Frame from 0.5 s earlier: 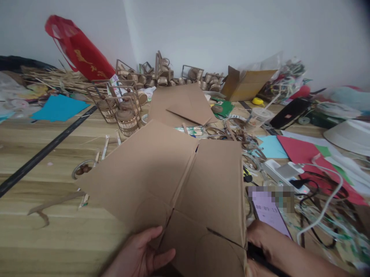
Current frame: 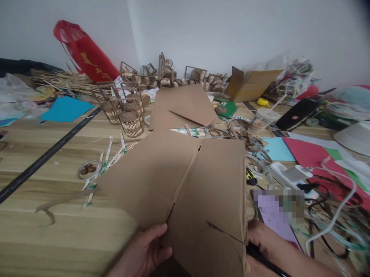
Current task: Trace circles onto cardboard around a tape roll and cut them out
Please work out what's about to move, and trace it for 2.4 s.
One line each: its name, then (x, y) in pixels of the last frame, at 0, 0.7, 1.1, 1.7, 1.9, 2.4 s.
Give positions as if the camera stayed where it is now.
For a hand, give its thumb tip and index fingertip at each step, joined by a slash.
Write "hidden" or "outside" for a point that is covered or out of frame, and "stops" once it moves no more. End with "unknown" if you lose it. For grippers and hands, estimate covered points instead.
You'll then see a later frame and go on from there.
black scissors: (256, 252) (231, 256) (236, 259) (260, 225) (242, 224) (260, 208)
large creased cardboard sheet: (176, 191) (171, 189) (175, 191) (169, 189) (172, 191) (179, 189)
left hand: (169, 224)/(165, 223) (178, 242)/(188, 242) (174, 252)/(184, 247) (188, 232)/(197, 263) (196, 225)/outside (174, 220)/(191, 256)
right hand: (238, 276)/(229, 263) outside/(204, 272) (213, 273)/(215, 269) (243, 209)/(238, 224) (227, 209)/(230, 220) (237, 201)/(242, 201)

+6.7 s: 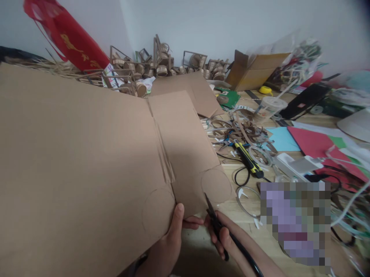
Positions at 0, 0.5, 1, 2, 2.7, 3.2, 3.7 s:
large creased cardboard sheet: (110, 169) (110, 165) (116, 175) (116, 172) (116, 171) (121, 175) (120, 173)
left hand: (185, 204)/(198, 225) (185, 204)/(201, 229) (186, 203)/(201, 230) (190, 205)/(203, 233) (190, 205)/(202, 235) (194, 209)/(204, 244) (195, 211)/(203, 248)
right hand: (220, 229)/(202, 225) (216, 229)/(203, 237) (214, 229)/(210, 243) (210, 231)/(206, 239) (208, 229)/(205, 238) (214, 228)/(212, 239) (214, 232)/(220, 258)

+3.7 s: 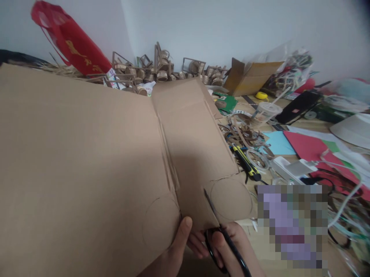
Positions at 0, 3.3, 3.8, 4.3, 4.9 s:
black scissors: (223, 233) (235, 252) (313, 245) (264, 228) (242, 230)
large creased cardboard sheet: (121, 175) (138, 150) (174, 155) (193, 165) (186, 160)
left hand: (194, 213)/(203, 250) (199, 214)/(205, 263) (197, 207)/(192, 244) (195, 200)/(183, 217) (201, 220)/(195, 199)
right hand: (213, 233)/(219, 260) (222, 246)/(218, 263) (270, 228)/(272, 228) (234, 220)/(242, 217) (220, 220)/(221, 213)

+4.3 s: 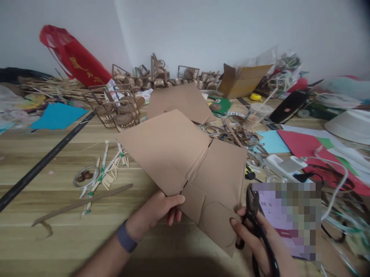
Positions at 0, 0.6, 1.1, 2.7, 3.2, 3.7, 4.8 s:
black scissors: (256, 223) (234, 225) (243, 222) (221, 204) (219, 203) (217, 202) hidden
large creased cardboard sheet: (188, 165) (181, 161) (180, 162) (178, 160) (177, 158) (174, 160) (179, 159)
left hand: (189, 198)/(178, 215) (195, 217)/(191, 199) (192, 217)/(189, 207) (186, 215)/(185, 207) (183, 214)/(181, 206) (185, 207)/(189, 201) (186, 207)/(193, 199)
right hand: (228, 217)/(236, 214) (212, 216)/(216, 211) (215, 206)/(228, 230) (185, 189)/(213, 214) unknown

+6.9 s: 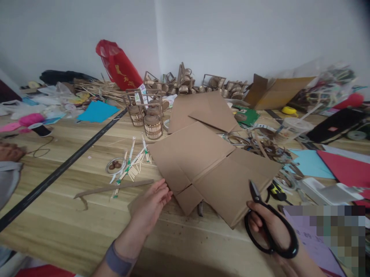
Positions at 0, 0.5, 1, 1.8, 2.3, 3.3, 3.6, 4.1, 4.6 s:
black scissors: hidden (301, 225) (307, 224) (299, 229) (279, 236) (235, 227) (236, 228) (241, 231) (246, 234)
large creased cardboard sheet: (208, 169) (215, 158) (211, 156) (192, 161) (187, 171) (195, 179) (194, 178) (195, 180) (196, 182)
left hand: (167, 187)/(166, 180) (186, 181)/(185, 185) unknown

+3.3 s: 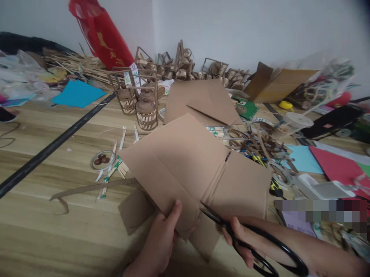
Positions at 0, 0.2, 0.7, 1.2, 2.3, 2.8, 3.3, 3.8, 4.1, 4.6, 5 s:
black scissors: (243, 235) (244, 236) (247, 237) (252, 240) (236, 240) (242, 243) (242, 243) (239, 237) (237, 238) (245, 237) (245, 237)
large creased cardboard sheet: (194, 175) (193, 175) (194, 178) (196, 180) (195, 175) (198, 182) (197, 180) (198, 179) (199, 182) (197, 176) (199, 179)
left hand: (181, 200)/(182, 199) (181, 201)/(181, 200) (185, 204)/(183, 204) (184, 204)/(183, 202) (188, 211)/(191, 210) (188, 213)/(190, 207) (190, 211)/(193, 210) (189, 210)/(191, 208) (191, 207)/(190, 199) stops
right hand: (225, 217)/(231, 249) (228, 220)/(237, 253) (232, 216)/(237, 250) (236, 218)/(240, 251) (215, 226)/(216, 242) (218, 226)/(226, 250) (223, 222)/(226, 249) (220, 226)/(230, 251) (216, 232)/(230, 252) (217, 220)/(229, 239) (214, 215)/(226, 241)

